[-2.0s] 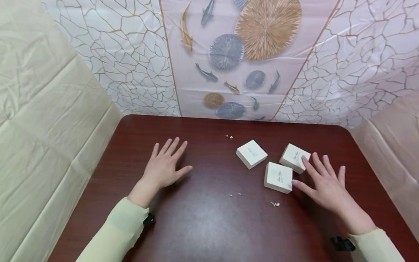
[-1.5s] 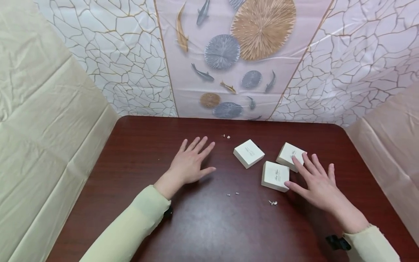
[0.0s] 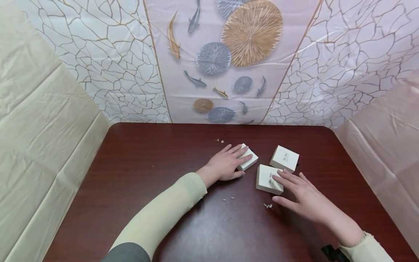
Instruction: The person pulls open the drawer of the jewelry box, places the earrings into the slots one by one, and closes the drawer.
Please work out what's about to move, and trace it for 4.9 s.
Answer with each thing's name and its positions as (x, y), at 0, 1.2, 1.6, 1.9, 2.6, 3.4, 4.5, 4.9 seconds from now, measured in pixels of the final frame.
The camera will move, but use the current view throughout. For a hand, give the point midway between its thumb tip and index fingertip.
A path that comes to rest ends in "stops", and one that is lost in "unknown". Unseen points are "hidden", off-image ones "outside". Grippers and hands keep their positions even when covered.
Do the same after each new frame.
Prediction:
cream jewelry box with drawer: (247, 157) (233, 160) (222, 161) (216, 162) (210, 162) (206, 162) (192, 162) (187, 162)
left hand: (252, 164) (239, 167) (227, 168) (220, 170) (217, 169) (220, 166) unknown
right hand: (276, 187) (272, 189) (267, 187) (264, 186) (259, 186) (259, 187) (238, 175) (221, 163)

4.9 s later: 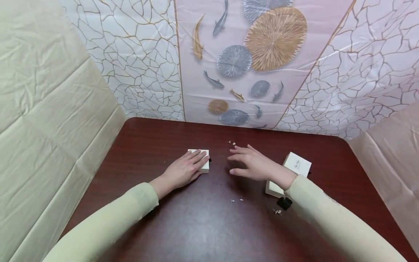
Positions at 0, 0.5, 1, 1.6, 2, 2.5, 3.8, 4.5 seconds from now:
right hand: (234, 164) (222, 158) (216, 157) (214, 159) (213, 160) (212, 161) (219, 162) (222, 163)

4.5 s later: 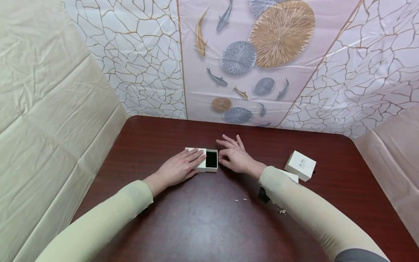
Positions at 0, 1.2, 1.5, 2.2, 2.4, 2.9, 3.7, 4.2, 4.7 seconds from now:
small white stud earring: (232, 141) (232, 141) (232, 141) (232, 141) (232, 141) (232, 141) (231, 142) (230, 143) (224, 146)
right hand: (225, 162) (225, 162) (227, 161) (240, 143) (239, 142) (238, 142) (236, 141) (236, 143) (229, 145)

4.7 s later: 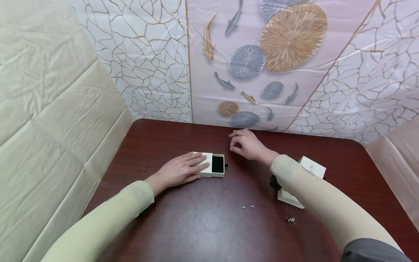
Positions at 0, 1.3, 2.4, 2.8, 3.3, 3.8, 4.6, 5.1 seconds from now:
small white stud earring: (230, 150) (217, 161) stops
right hand: (236, 149) (223, 160) (224, 159) (222, 160) (222, 159) (226, 155) (248, 145) (250, 147)

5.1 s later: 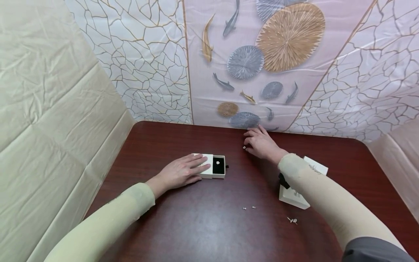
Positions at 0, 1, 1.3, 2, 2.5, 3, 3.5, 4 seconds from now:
small white stud earring: (244, 148) (241, 149) (238, 151) (226, 163) (221, 169) stops
right hand: (250, 147) (246, 149) (244, 151) (232, 160) (228, 166) (224, 168) stops

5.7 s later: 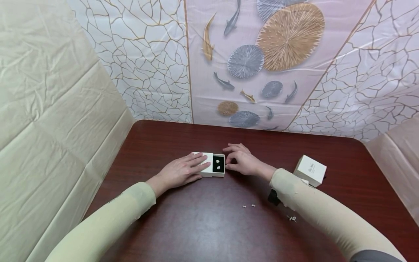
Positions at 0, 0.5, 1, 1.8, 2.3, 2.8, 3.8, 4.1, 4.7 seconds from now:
right hand: (231, 167) (228, 167) (223, 167) (220, 167) (230, 167) (250, 165) (293, 187) (294, 191) (290, 188)

